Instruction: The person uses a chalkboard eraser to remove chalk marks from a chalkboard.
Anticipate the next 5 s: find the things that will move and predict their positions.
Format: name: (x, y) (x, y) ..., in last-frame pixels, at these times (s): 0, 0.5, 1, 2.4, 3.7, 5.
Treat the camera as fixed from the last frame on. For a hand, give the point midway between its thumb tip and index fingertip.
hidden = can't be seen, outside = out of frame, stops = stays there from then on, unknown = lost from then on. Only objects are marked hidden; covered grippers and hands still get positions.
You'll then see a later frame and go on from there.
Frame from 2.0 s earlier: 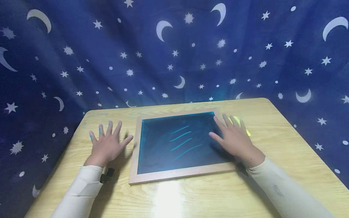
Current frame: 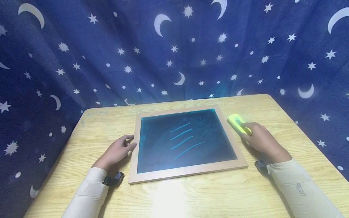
yellow chalkboard eraser: (239, 125) (239, 125) (239, 122) (219, 137) (207, 147) (208, 146)
right hand: (243, 129) (244, 128) (243, 124) (224, 141) (212, 150) (213, 150)

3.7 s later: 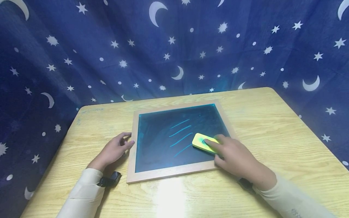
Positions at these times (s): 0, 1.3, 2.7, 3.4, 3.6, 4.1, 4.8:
yellow chalkboard eraser: (207, 144) (208, 143) (199, 152) (204, 148) (209, 145) (217, 139) (205, 144)
right hand: (212, 148) (214, 148) (204, 156) (210, 153) (215, 150) (222, 145) (211, 148)

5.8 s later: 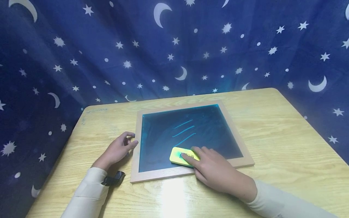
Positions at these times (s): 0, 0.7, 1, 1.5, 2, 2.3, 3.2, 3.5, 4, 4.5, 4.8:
yellow chalkboard eraser: (185, 157) (198, 147) (210, 138) (213, 137) (196, 150) (190, 156) (204, 139) (212, 132) (208, 136) (195, 149) (190, 155)
right hand: (190, 161) (203, 151) (214, 143) (217, 142) (200, 154) (194, 160) (208, 144) (215, 138) (211, 142) (199, 155) (195, 161)

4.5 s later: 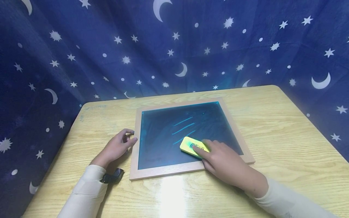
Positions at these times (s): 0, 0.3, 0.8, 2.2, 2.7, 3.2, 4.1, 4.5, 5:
yellow chalkboard eraser: (195, 147) (190, 153) (198, 143) (197, 137) (185, 151) (183, 151) (201, 133) (209, 128) (206, 132)
right hand: (199, 153) (195, 159) (204, 148) (201, 144) (188, 157) (187, 158) (205, 139) (213, 134) (211, 139)

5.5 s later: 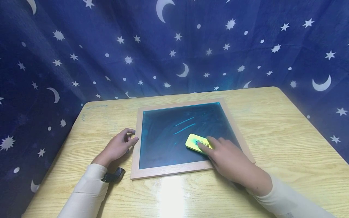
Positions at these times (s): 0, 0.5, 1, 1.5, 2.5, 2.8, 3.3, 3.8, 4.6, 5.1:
yellow chalkboard eraser: (200, 144) (190, 152) (179, 153) (185, 147) (214, 126) (211, 128) (189, 146) (182, 153) (200, 129) (211, 123)
right hand: (205, 151) (194, 159) (182, 160) (190, 152) (218, 131) (215, 134) (194, 152) (186, 160) (203, 135) (212, 131)

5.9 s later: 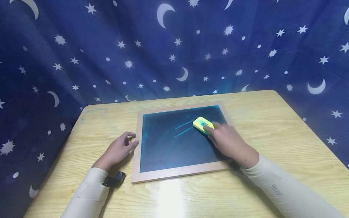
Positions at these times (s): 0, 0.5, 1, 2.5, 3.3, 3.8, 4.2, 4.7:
yellow chalkboard eraser: (205, 126) (193, 132) (181, 143) (202, 127) (206, 125) (196, 128) (187, 132) (175, 140)
right hand: (207, 132) (197, 138) (185, 150) (206, 133) (211, 130) (202, 134) (193, 139) (181, 146)

